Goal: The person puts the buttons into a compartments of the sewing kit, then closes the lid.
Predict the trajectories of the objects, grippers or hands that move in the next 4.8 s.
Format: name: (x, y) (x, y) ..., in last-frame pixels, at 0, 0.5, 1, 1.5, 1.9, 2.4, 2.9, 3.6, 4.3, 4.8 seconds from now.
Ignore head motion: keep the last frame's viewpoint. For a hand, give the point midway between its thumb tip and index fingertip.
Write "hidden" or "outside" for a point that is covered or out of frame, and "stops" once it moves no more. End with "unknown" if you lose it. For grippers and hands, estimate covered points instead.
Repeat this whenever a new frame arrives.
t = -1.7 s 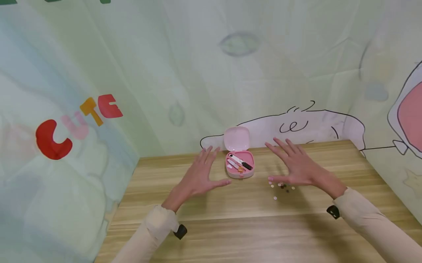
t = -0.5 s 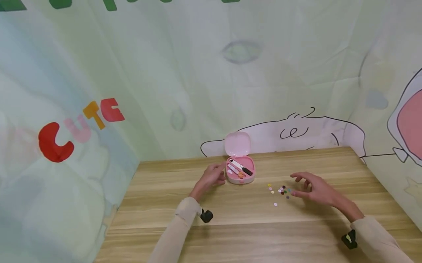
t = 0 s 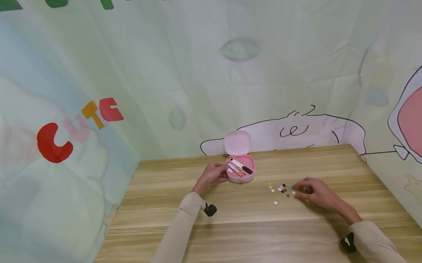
cream white button: (293, 193) (292, 193) (293, 194) (280, 184) (264, 173) (254, 164) (251, 163) stops
right hand: (284, 190) (283, 192) (284, 192) (271, 182) (255, 172) (245, 163) (243, 163) (249, 159) (274, 172) (280, 183)

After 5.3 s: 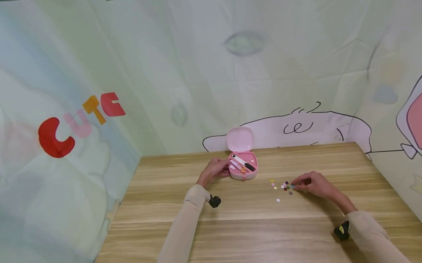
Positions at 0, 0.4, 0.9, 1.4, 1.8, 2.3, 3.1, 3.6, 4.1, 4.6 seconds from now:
light blue button: (292, 186) (293, 187) (293, 189) (290, 185) (282, 177) (267, 167) (256, 161) hidden hidden hidden
right hand: (284, 185) (284, 187) (284, 187) (283, 184) (274, 176) (259, 167) (247, 161) (248, 159) (267, 164) (277, 178)

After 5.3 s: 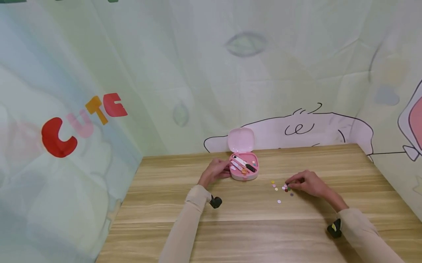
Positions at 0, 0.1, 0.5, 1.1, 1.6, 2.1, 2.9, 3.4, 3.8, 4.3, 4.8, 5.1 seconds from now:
dark brown button: (288, 184) (287, 184) (288, 185) (282, 179) (264, 168) (254, 162) (250, 161) stops
right hand: (279, 184) (279, 184) (279, 185) (274, 178) (256, 166) (245, 160) (243, 155) (261, 159) (271, 172) (278, 185) stops

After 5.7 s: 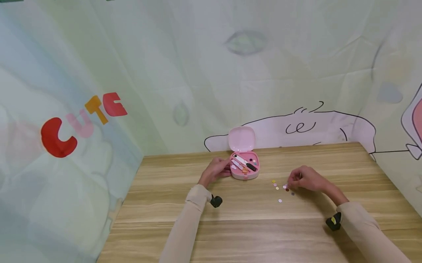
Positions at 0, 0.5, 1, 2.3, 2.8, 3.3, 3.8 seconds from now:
green button: (288, 184) (274, 172) (260, 161) (253, 157) stops
right hand: (280, 183) (265, 170) (251, 160) (252, 153) (262, 165) (266, 177) (265, 181)

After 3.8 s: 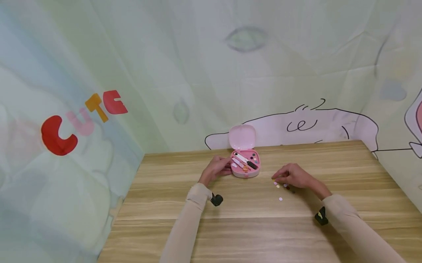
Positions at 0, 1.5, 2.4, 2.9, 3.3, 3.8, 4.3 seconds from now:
yellow button: (273, 179) (271, 174) (260, 159) (257, 155) stops
right hand: (266, 179) (263, 173) (249, 158) (248, 155) (248, 151) (257, 158) (270, 173)

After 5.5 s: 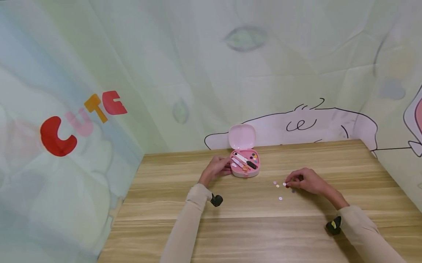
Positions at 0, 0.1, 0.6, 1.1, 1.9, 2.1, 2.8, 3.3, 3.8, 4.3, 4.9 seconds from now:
lavender button: (287, 183) (287, 183) (283, 181) (269, 173) (260, 158) (257, 158) stops
right hand: (278, 183) (278, 183) (275, 178) (261, 171) (249, 158) (247, 158) (251, 153) (268, 157) (282, 177) (286, 190) (285, 191)

